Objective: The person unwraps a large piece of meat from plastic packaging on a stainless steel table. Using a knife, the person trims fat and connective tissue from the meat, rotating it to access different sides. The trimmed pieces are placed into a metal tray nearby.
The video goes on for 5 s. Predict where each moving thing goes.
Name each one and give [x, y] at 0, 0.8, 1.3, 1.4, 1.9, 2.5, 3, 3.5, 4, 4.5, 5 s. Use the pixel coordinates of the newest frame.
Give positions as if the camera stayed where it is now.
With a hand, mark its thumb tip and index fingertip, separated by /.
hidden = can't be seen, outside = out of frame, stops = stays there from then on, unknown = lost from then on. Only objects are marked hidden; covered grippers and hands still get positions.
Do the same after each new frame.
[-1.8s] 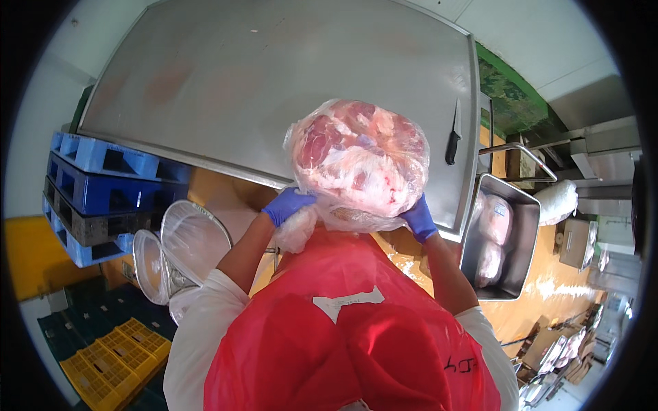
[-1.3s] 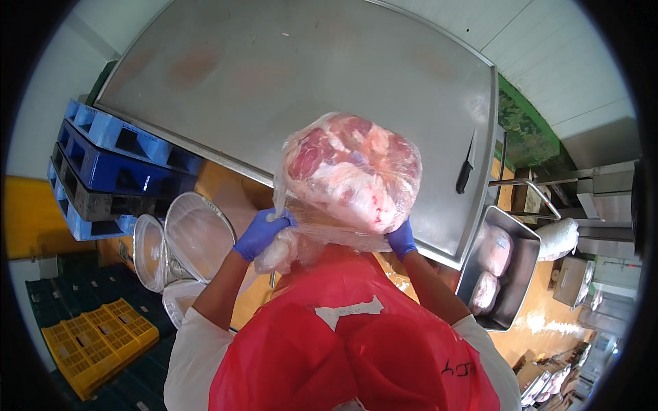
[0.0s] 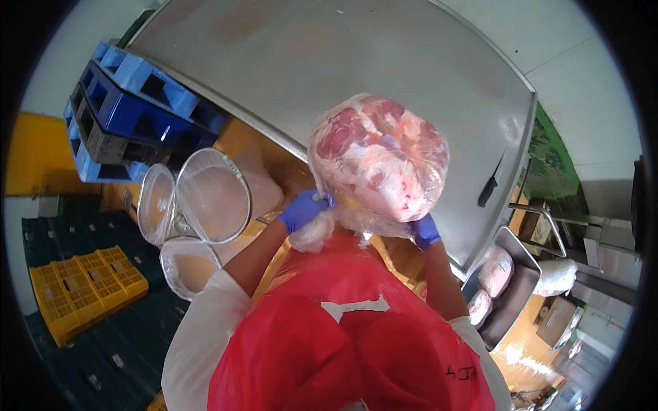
large piece of raw meat: [378, 157] [391, 99] [406, 96] [407, 98] [396, 98] [391, 116] [403, 116] [473, 119] [467, 137] [420, 184] [422, 180]
clear plastic wrapping: [344, 211] [361, 152] [339, 168] [338, 164] [365, 171] [342, 190] [389, 186] [300, 159] [287, 161] [345, 172] [348, 179]
left hand: [327, 199]/[332, 205] [299, 139]/[302, 143] [251, 186]/[256, 188] [258, 165]/[263, 163] [395, 153]/[393, 158] [318, 175]/[325, 177] [395, 139]/[398, 143] [225, 133]/[240, 124] [197, 132]/[218, 119] [380, 128]/[365, 94] [329, 132]/[322, 131]
right hand: [410, 206]/[405, 199] [441, 179]/[434, 182] [414, 180]/[419, 169] [401, 195]/[403, 188] [373, 217]/[382, 214] [400, 198]/[419, 183] [407, 171]/[426, 144] [486, 151]/[490, 152] [438, 175]/[441, 169] [413, 240]/[422, 235] [440, 244]/[446, 244]

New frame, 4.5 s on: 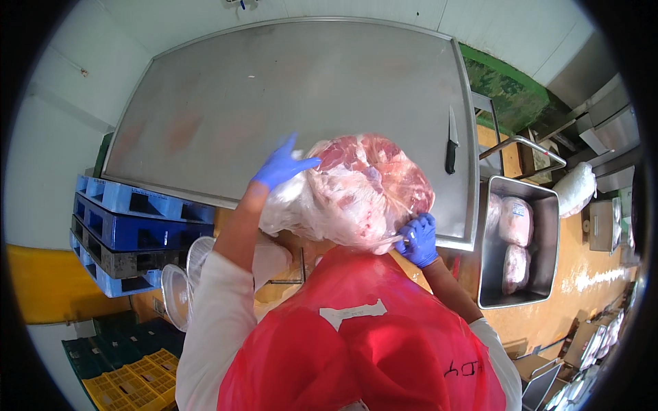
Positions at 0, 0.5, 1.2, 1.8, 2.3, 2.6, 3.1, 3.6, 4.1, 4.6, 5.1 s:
large piece of raw meat: [370, 188] [375, 183] [367, 189] [371, 192] [374, 190] [378, 191] [383, 190] [385, 191] [384, 190] [377, 191] [376, 192]
clear plastic wrapping: [303, 211] [311, 215] [308, 219] [312, 224] [305, 222] [305, 225] [307, 200] [335, 223] [354, 230] [337, 238] [333, 244]
left hand: [313, 161]/[293, 139] [285, 184]/[280, 186] [298, 197]/[295, 181] [324, 206]/[325, 198] [303, 198]/[303, 195] [331, 203]/[335, 193] [368, 206]/[365, 196] [383, 209]/[379, 207] [378, 201]/[372, 205] [371, 219]/[367, 215] [365, 223]/[356, 217]
right hand: [395, 239]/[400, 230] [417, 230]/[421, 227] [388, 172]/[388, 165] [390, 160]/[404, 170] [412, 203]/[411, 186] [412, 199]/[414, 190] [416, 197]/[417, 205] [408, 206]/[409, 213] [420, 198]/[420, 203] [404, 203]/[405, 184] [388, 176]/[388, 162]

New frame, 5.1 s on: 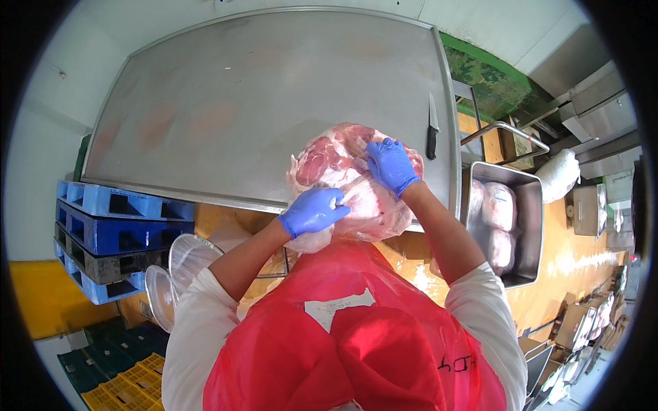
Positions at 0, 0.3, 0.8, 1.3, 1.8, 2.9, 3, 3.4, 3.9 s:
large piece of raw meat: [356, 179] [351, 179] [344, 168] [340, 175] [342, 179] [347, 161] stops
clear plastic wrapping: [315, 234] [314, 239] [291, 222] [279, 199] [281, 207] [282, 163] [282, 162] [282, 160] [282, 157]
left hand: [347, 211]/[337, 205] [344, 210]/[334, 206] [314, 194]/[308, 190] [269, 182]/[260, 164] [279, 212]/[276, 190] [335, 171]/[323, 169] [337, 174]/[324, 172] [326, 169]/[318, 173] [334, 170]/[322, 168]
right hand: [367, 162]/[367, 148] [367, 148]/[371, 152] [368, 127]/[371, 135] [372, 136]/[379, 144] [380, 195]/[384, 170] [337, 185]/[351, 180] [338, 181]/[349, 182] [362, 170]/[372, 181] [359, 163]/[366, 170]

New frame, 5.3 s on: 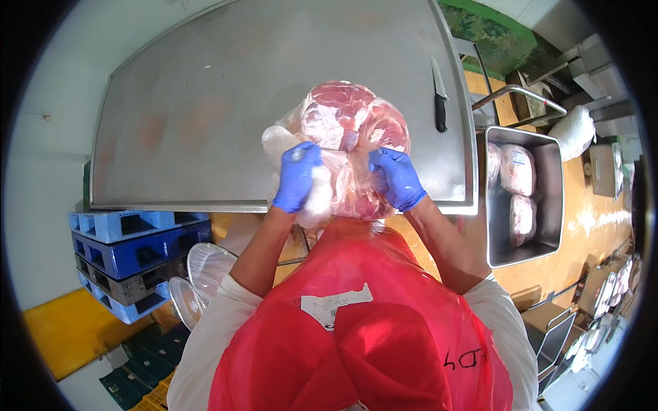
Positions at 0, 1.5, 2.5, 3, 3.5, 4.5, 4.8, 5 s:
clear plastic wrapping: [303, 170] [280, 168] [280, 171] [273, 162] [280, 162] [289, 189] [283, 179] [287, 180]
left hand: [316, 149]/[319, 156] [320, 147]/[317, 153] [327, 157]/[322, 165] [307, 144]/[304, 155] [323, 166]/[318, 157] [290, 152]/[290, 154] [341, 149]/[327, 136] [341, 151]/[324, 134]
right hand: [371, 155]/[372, 166] [358, 153]/[359, 155] [346, 148]/[348, 153] [341, 165]/[339, 169] [337, 164]/[339, 168] [350, 160]/[345, 161] [343, 162]/[337, 162] [340, 165]/[334, 164]

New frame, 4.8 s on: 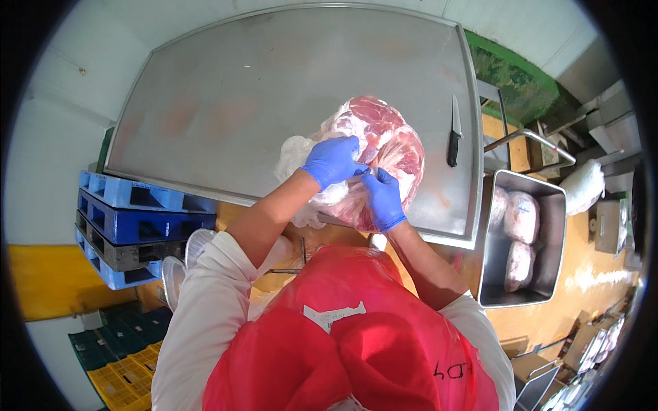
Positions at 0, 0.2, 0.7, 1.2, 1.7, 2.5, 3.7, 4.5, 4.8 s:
large piece of raw meat: [370, 159] [372, 161] [373, 160] [366, 166] [364, 164] [365, 144] [373, 160] stops
clear plastic wrapping: [303, 180] [307, 181] [310, 188] [304, 186] [302, 184] [295, 167] [310, 170] [305, 158] [312, 167]
black-handled knife: [454, 132] [454, 132] [454, 132] [454, 132] [454, 132] [454, 132] [454, 132] [452, 144] [455, 190]
left hand: [362, 162]/[351, 148] [361, 164]/[348, 147] [351, 162]/[344, 142] [342, 213]/[335, 200] [331, 218]/[320, 205] [352, 145]/[345, 139] [356, 154]/[342, 139] [347, 133]/[339, 143] [354, 134]/[345, 141]
right hand: [362, 174]/[356, 173] [358, 176]/[352, 175] [356, 168]/[351, 167] [388, 195]/[390, 181] [396, 185]/[395, 185] [352, 185]/[347, 168] [379, 197]/[374, 179] [450, 163]/[454, 167] [461, 215]/[466, 199]

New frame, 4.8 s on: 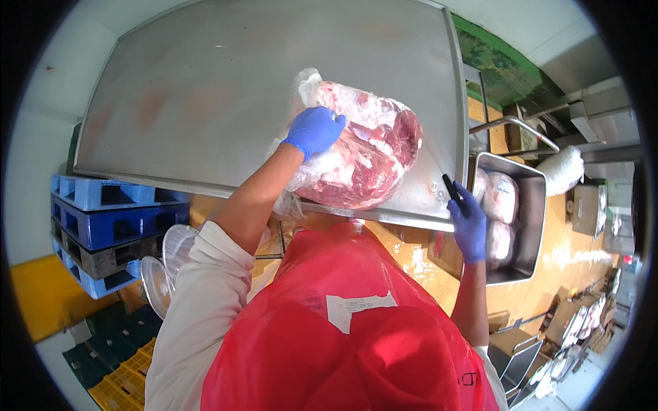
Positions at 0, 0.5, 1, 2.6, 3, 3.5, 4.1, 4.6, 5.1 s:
clear plastic wrapping: [293, 154] [291, 150] [289, 152] [287, 152] [292, 137] [295, 136] [291, 139] [295, 138] [289, 142]
black-handled knife: [445, 176] [426, 187] [404, 142] [408, 154] [405, 188] [439, 188] [432, 138] [411, 184] [437, 212]
left hand: [338, 119]/[326, 125] [350, 128]/[340, 130] [353, 132]/[346, 139] [353, 137]/[347, 142] [351, 131]/[345, 136] [357, 136]/[343, 135] [353, 149]/[344, 149] [353, 145]/[346, 131] [335, 156]/[322, 128]
right hand: [449, 199]/[453, 183] [447, 218]/[442, 196] [425, 150]/[422, 142] [426, 175]/[422, 159] [408, 218]/[412, 194] [449, 217]/[448, 194] [451, 148]/[445, 139] [407, 213]/[416, 190] [436, 238]/[446, 218]

